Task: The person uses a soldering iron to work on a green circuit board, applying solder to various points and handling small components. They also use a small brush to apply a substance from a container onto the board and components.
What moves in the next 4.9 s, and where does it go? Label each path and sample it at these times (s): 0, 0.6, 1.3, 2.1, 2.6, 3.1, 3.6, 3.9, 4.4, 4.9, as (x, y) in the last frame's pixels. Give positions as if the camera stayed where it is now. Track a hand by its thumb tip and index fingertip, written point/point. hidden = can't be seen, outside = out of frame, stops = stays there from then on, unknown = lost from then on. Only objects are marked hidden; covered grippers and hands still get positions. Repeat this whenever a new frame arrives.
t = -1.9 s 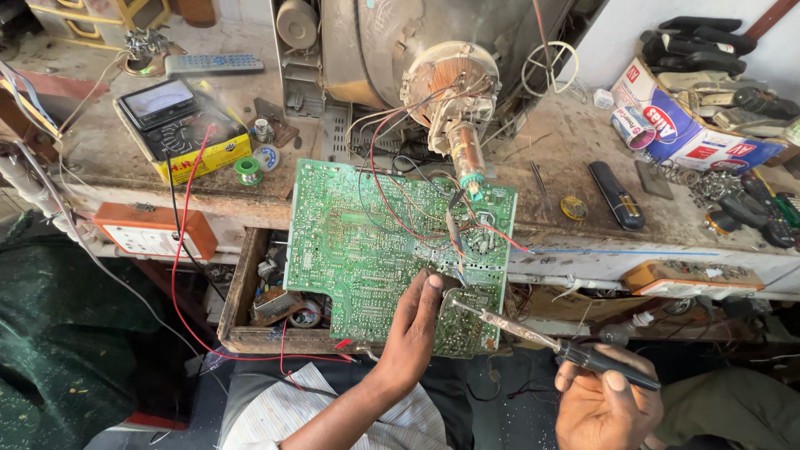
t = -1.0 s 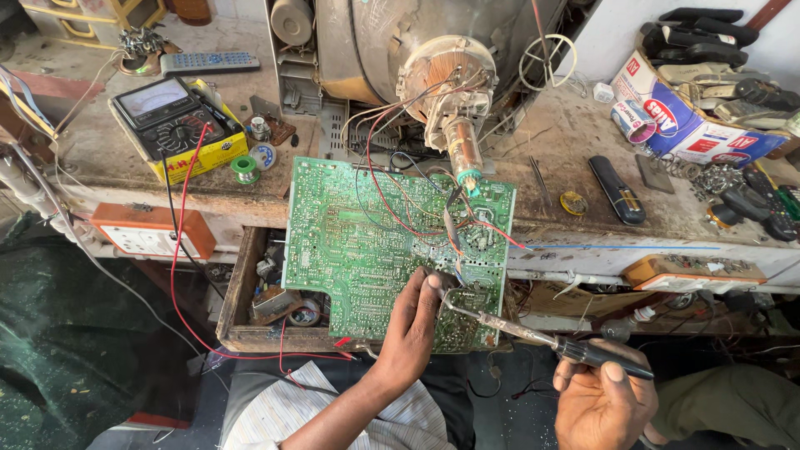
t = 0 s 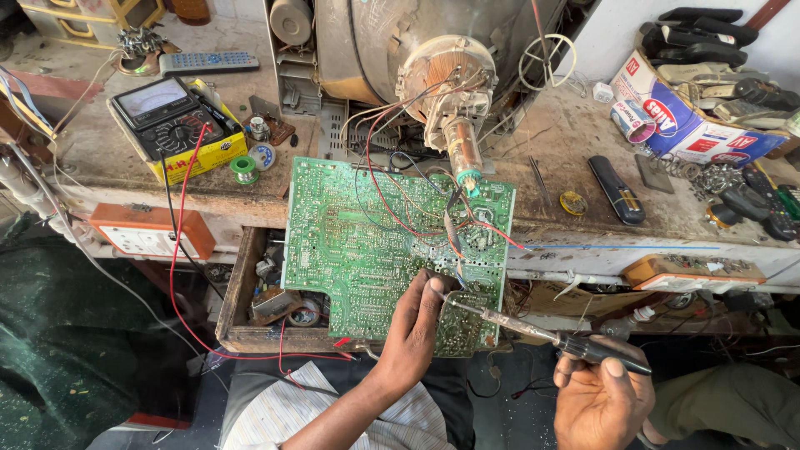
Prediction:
soldering iron with black handle: (555, 339) (553, 333) (552, 335) (641, 335) (584, 282) (560, 245) (565, 245) (551, 266) (559, 296) (562, 298)
small square circuit board with ribbon cable: (462, 319) (460, 319) (461, 317) (466, 319) (511, 304) (524, 291) (492, 294) (489, 312) (505, 327) (515, 333)
left hand: (435, 282)/(454, 290) (437, 282)/(451, 292) (435, 282)/(451, 291) (448, 287)/(470, 285) (499, 277)/(507, 293) (488, 290)/(498, 293) (470, 293)/(475, 292) (463, 301)/(474, 300) (479, 317)/(494, 311) (487, 316)/(508, 312)
right hand: (615, 365)/(597, 345) (616, 356)/(594, 344) (612, 361)/(593, 345) (714, 414)/(687, 371) (483, 340)/(581, 302) (521, 320)/(581, 266) (486, 327)/(556, 286) (481, 352)/(544, 310) (499, 364)/(559, 337) (510, 368)/(571, 334)

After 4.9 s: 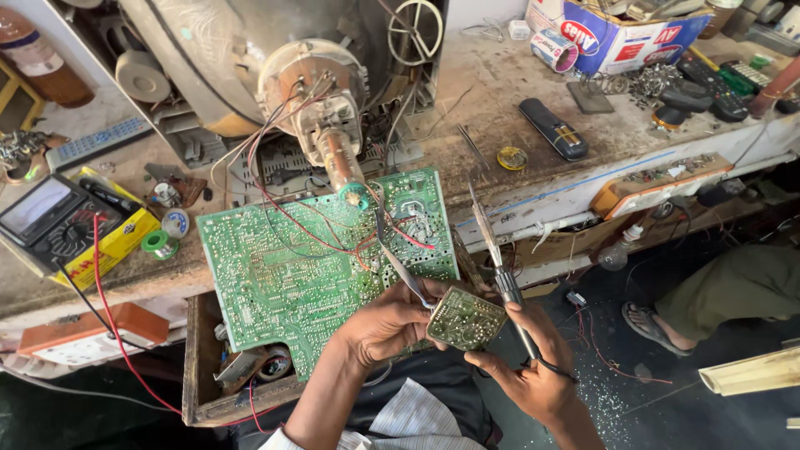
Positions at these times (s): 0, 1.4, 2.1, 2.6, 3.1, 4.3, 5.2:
soldering iron with black handle: (501, 270) (585, 346) (581, 344) (579, 341) (578, 341) (574, 342) (570, 341)
small square circuit board with ribbon cable: (466, 320) (480, 296) (477, 298) (475, 301) (476, 301) (478, 304) (469, 306)
left hand: (432, 313)/(459, 297) (452, 288)/(468, 280) (445, 294)/(457, 280) (442, 293)/(454, 277) (447, 291)/(462, 279) (447, 289)/(461, 279) (436, 288)/(449, 277)
right hand: (472, 357)/(515, 306) (641, 379)/(629, 360) (635, 375)/(628, 351) (636, 369)/(627, 348) (635, 369)/(620, 346) (630, 368)/(617, 345) (632, 358)/(611, 342)

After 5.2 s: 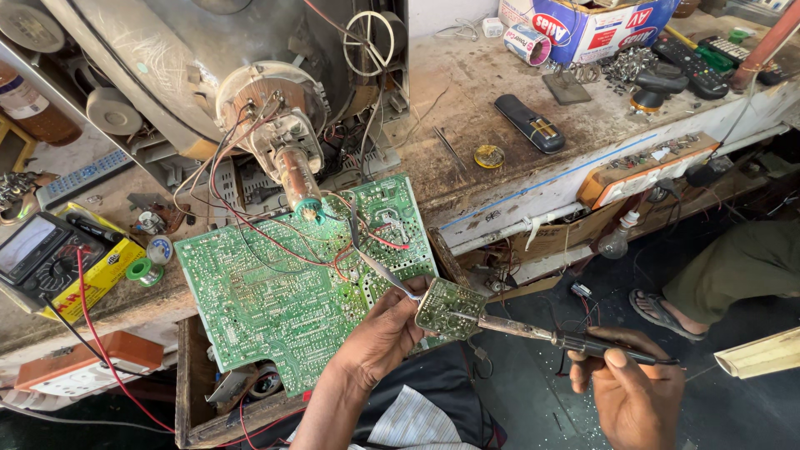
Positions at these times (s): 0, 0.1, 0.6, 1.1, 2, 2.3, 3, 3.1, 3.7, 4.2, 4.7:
soldering iron with black handle: (555, 337) (555, 338) (579, 266) (538, 226) (595, 261) (528, 327) (450, 337) (449, 338) (452, 335) (455, 334) (476, 321)
small square circuit board with ribbon cable: (450, 309) (450, 309) (394, 329) (278, 339) (239, 347) stops
left hand: (416, 293)/(432, 281) (417, 292)/(432, 281) (370, 312)/(374, 315) (250, 311)/(268, 308) (142, 338)/(157, 329) (264, 359)/(279, 351) (284, 365)/(296, 353) (278, 367)/(291, 355) (284, 367)/(296, 355) (287, 367)/(299, 356) (332, 345)/(359, 348)
right hand: (616, 350)/(596, 336) (617, 349)/(597, 334) (624, 286)/(610, 279) (568, 240)/(561, 237) (647, 293)/(614, 287) (571, 311)/(536, 324) (497, 327)/(475, 328) (495, 328)/(474, 330) (498, 325)/(476, 326) (498, 325)/(475, 324) (494, 374)/(489, 329)

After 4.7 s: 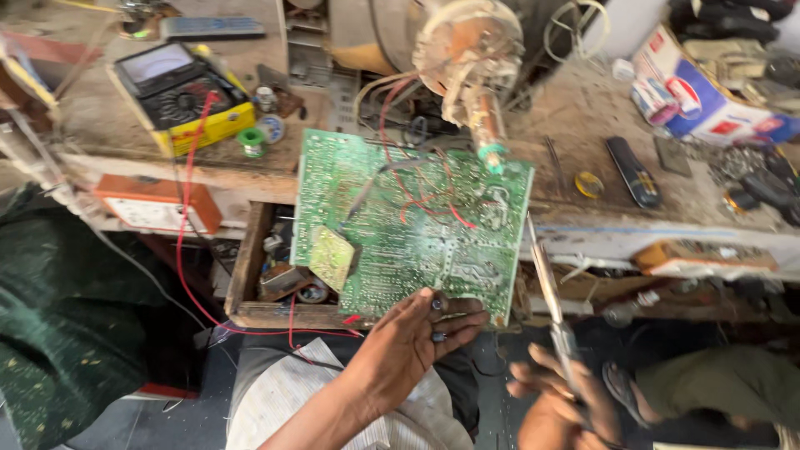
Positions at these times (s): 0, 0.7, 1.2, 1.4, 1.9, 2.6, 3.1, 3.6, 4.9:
soldering iron with black handle: (558, 325) (548, 308) (583, 317) (603, 349) (571, 356) (568, 357) (565, 355) outside (740, 178)
small round yellow flux tin: (589, 185) (589, 185) (589, 185) (589, 185) (589, 185) (589, 185) (589, 185) (589, 185) (611, 203)
small dark blue capacitor: (438, 304) (470, 344) (471, 324) (465, 313) (461, 309) (461, 310) (459, 312) hidden hidden
left hand: (424, 288)/(451, 302) (446, 301)/(467, 310) (464, 321)/(475, 321) (461, 314)/(473, 309) (455, 309)/(464, 301) (455, 311)/(463, 302) (453, 310)/(461, 304) (427, 304)/(434, 298) (444, 311)/(453, 315)
right hand: (560, 377)/(566, 337) (476, 360)/(536, 344) (598, 379)/(611, 354) (681, 398)/(641, 367) (636, 382)/(602, 369) (634, 383)/(598, 369) (631, 377)/(594, 364) outside (605, 218)/(626, 198)

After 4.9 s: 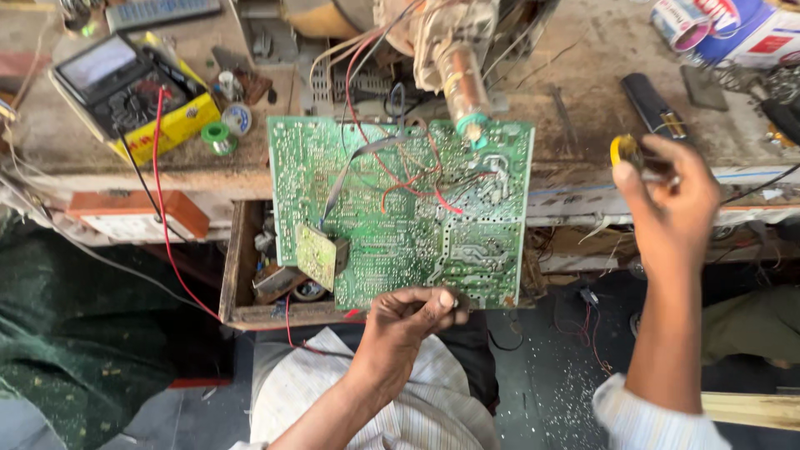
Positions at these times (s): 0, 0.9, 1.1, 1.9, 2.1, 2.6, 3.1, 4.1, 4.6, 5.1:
small round yellow flux tin: (628, 154) (495, 315) (498, 316) (490, 318) (488, 318) (488, 319) (511, 313) (505, 316) stops
small dark blue capacitor: hidden (457, 297) (459, 297) (465, 297) (465, 299) (467, 301) (441, 308) (464, 305) (474, 303) (477, 308)
left hand: (445, 297)/(455, 299) (445, 293)/(461, 288) (446, 286)/(460, 299) (459, 296)/(461, 292) (460, 301)/(462, 294) (464, 306)/(463, 296) (431, 287)/(446, 293) (448, 297)/(459, 292) (465, 309)/(465, 296) (471, 315)/(478, 300)
right hand: (622, 173)/(645, 145) (493, 343)/(510, 291) (498, 343)/(513, 292) (494, 346)/(509, 292) (492, 347)/(505, 293) (492, 348)/(506, 297) (514, 337)/(529, 293) (511, 341)/(521, 296) (507, 341)/(518, 298) (502, 345)/(515, 301)

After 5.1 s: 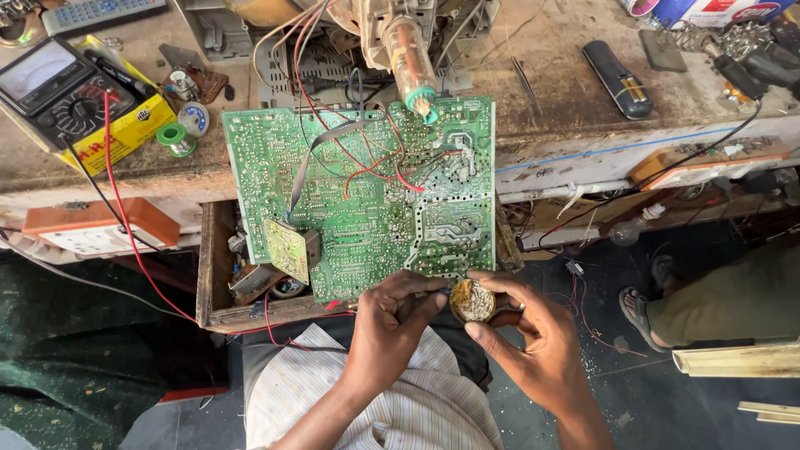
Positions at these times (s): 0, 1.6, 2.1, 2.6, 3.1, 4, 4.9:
small dark blue capacitor: (445, 294) hidden hidden hidden (281, 371) (292, 360) (289, 359)
rusty square metal tray of rosin: (255, 280) (248, 282) (238, 259) (179, 221) (343, 356) stops
left hand: (440, 301)/(446, 285) (224, 299)/(221, 291) (219, 279)/(216, 273) (173, 217)/(147, 222) (288, 381)/(285, 359) (290, 375)/(292, 348) (290, 369)/(287, 348)
right hand: (471, 327)/(481, 282) (516, 248)/(516, 228) (412, 336)/(400, 313) (313, 393)/(304, 365) (339, 398)/(335, 318) (352, 391)/(342, 314) (349, 379)/(343, 312)

